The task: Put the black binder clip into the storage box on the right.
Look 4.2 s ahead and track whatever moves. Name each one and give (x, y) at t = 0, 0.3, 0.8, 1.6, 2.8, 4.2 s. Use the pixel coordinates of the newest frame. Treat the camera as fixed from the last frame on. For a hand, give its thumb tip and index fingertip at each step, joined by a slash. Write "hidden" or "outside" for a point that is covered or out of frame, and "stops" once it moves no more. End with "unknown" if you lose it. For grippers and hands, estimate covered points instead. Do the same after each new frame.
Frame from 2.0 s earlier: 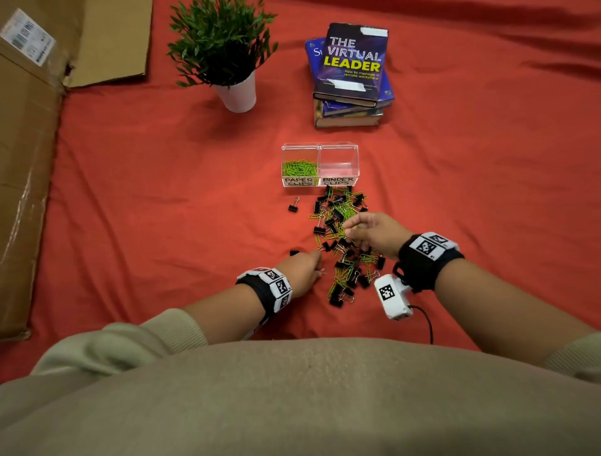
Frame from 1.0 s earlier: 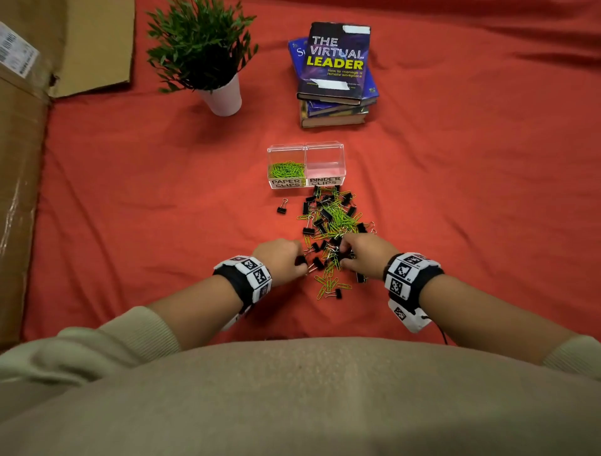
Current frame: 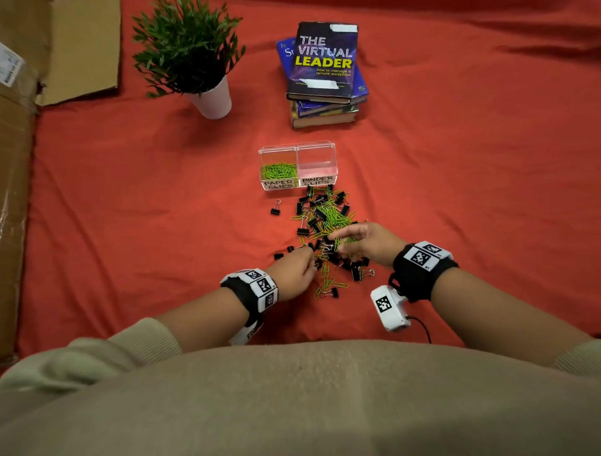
bunch of green paper clips: hidden (349, 256) (340, 261) (326, 268) hidden (332, 171)
left hand: (315, 265)/(313, 267) (305, 258)/(312, 259) (326, 281)/(314, 274) (311, 265)/(308, 263) (320, 285)/(317, 273) (287, 171)/(289, 166)
right hand: (339, 251)/(329, 242) (344, 249)/(336, 254) (340, 279)/(344, 275) (332, 265)/(326, 267) (344, 253)/(333, 255) (327, 181)/(319, 184)

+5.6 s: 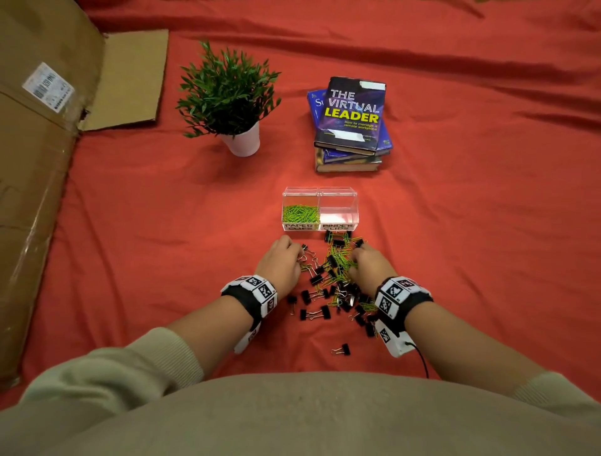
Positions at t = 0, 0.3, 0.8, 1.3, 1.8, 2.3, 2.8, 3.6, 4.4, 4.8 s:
bunch of green paper clips: hidden (355, 255) (337, 235) (298, 210) hidden hidden hidden hidden hidden hidden
left hand: (295, 259)/(301, 251) (301, 269)/(304, 258) (294, 262)/(297, 258) (280, 257)/(286, 251) (296, 258)/(287, 254) (284, 253)/(281, 255) (303, 252)/(315, 260) (302, 261)/(301, 257) (329, 259)/(333, 255) (319, 251)/(316, 258)
right hand: (351, 269)/(350, 261) (351, 262)/(350, 259) (329, 227)/(321, 226) (310, 213)/(294, 203) (316, 278)/(322, 275) (307, 265)/(305, 258) (356, 252)/(344, 253) (362, 272)/(354, 261) (371, 262)/(359, 256) (353, 256)/(357, 259)

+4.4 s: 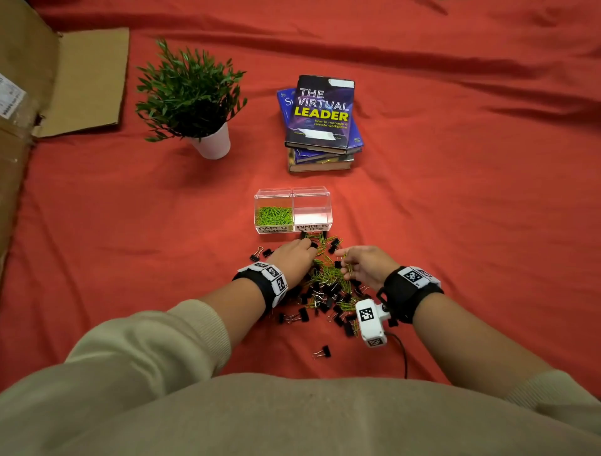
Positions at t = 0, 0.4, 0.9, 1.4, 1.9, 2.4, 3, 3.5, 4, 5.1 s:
left hand: (304, 260)/(309, 256) (294, 254)/(290, 261) (272, 203)/(270, 207) (272, 216)/(276, 210) (277, 265)/(284, 253) (292, 266)/(302, 240) (289, 252)/(299, 240) (284, 247)/(290, 247) (296, 253)/(288, 250) (297, 258)/(296, 250)
right hand: (346, 261)/(334, 256) (328, 256)/(333, 259) (316, 263)/(315, 265) (292, 201)/(290, 206) (304, 194)/(292, 195) (339, 251)/(337, 248) (329, 249)/(325, 249) (338, 247)/(325, 247) (311, 237)/(324, 250) (328, 243)/(327, 244)

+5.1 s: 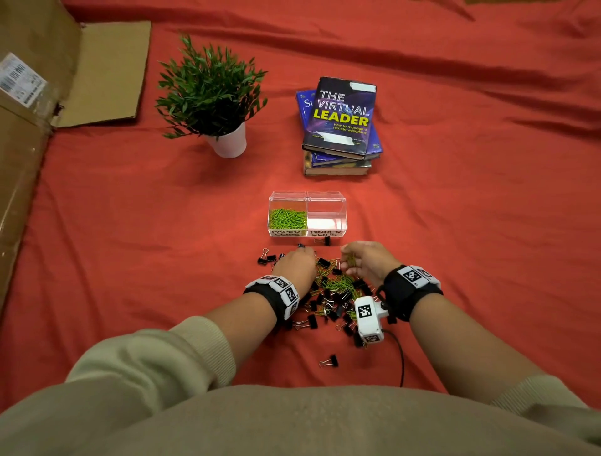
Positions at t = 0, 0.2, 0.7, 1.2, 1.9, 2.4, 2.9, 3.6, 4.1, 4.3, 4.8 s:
bunch of green paper clips: (350, 260) (348, 249) (343, 246) (337, 242) (289, 217) hidden hidden hidden hidden hidden hidden
bunch of green paper clips: hidden hidden hidden hidden hidden hidden hidden (335, 263) (366, 260) hidden hidden
left hand: (308, 263)/(307, 255) (304, 264)/(305, 255) (302, 241)/(300, 239) (283, 218)/(292, 212) (288, 274)/(294, 267) (280, 272)/(288, 263) (273, 285)/(277, 282) (288, 256)/(300, 261) (302, 275)/(306, 270) (301, 275)/(305, 269) (305, 276)/(303, 265)
right hand: (341, 250)/(340, 252) (338, 258)/(336, 255) (329, 271)/(331, 266) (329, 253)/(331, 254) (294, 221)/(283, 213) (340, 258)/(338, 260) (308, 272)/(306, 263) (331, 261)/(331, 260) (361, 247)/(356, 257) (370, 247)/(366, 254) (337, 262)/(346, 269)

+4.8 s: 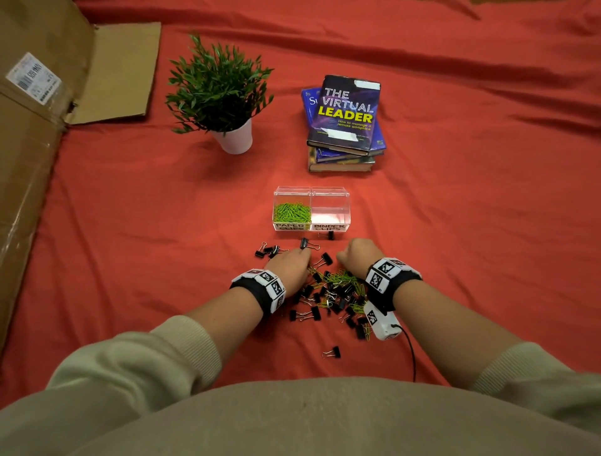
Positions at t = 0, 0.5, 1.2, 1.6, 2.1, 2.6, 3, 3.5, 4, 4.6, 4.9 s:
black binder clip: hidden hidden hidden (361, 253) (351, 232) stops
bunch of green paper clips: hidden hidden (375, 258) (373, 259) (370, 261) (367, 263) (367, 262) (368, 260) (368, 259) (303, 199) (287, 210)
left hand: (308, 268)/(306, 258) (298, 257)/(296, 261) (316, 264)/(314, 268) (317, 276)/(312, 268) (302, 260)/(305, 255) (305, 271)/(315, 268) (311, 266)/(308, 266) (306, 255)/(320, 254) (321, 275)/(332, 269) (305, 271)/(303, 273) (285, 249)/(284, 251)
right hand: (341, 255)/(349, 262) (347, 257)/(351, 261) (371, 246)/(362, 247) (361, 267)/(363, 261) (363, 268)/(373, 273) (366, 258)/(362, 257) (345, 274)/(356, 278) (343, 270)/(345, 275) (361, 254)/(360, 255) (301, 199)/(303, 205) (297, 209)/(286, 208)

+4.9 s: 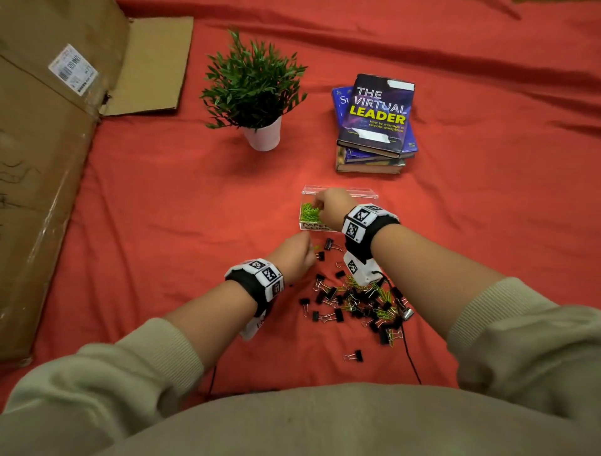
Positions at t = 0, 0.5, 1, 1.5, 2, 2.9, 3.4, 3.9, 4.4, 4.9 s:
bunch of green paper clips: hidden hidden hidden (395, 263) hidden hidden (412, 274) hidden hidden hidden
left hand: (311, 249)/(310, 251) (316, 209)/(321, 204) (345, 272)/(352, 269) (358, 274)/(364, 271) (356, 282)/(354, 276) (351, 285)/(351, 280) (335, 267)/(351, 265) (351, 282)/(348, 274) (351, 284)/(347, 268) (352, 290)/(350, 281)
right hand: (325, 209)/(314, 207) (372, 259)/(368, 262) (375, 273)/(383, 278) (399, 261)/(397, 262) (390, 262)/(388, 264) (380, 276)/(380, 272) (411, 262)/(405, 264) (387, 282)/(390, 278) (389, 268)/(391, 277) (373, 295)/(373, 291)

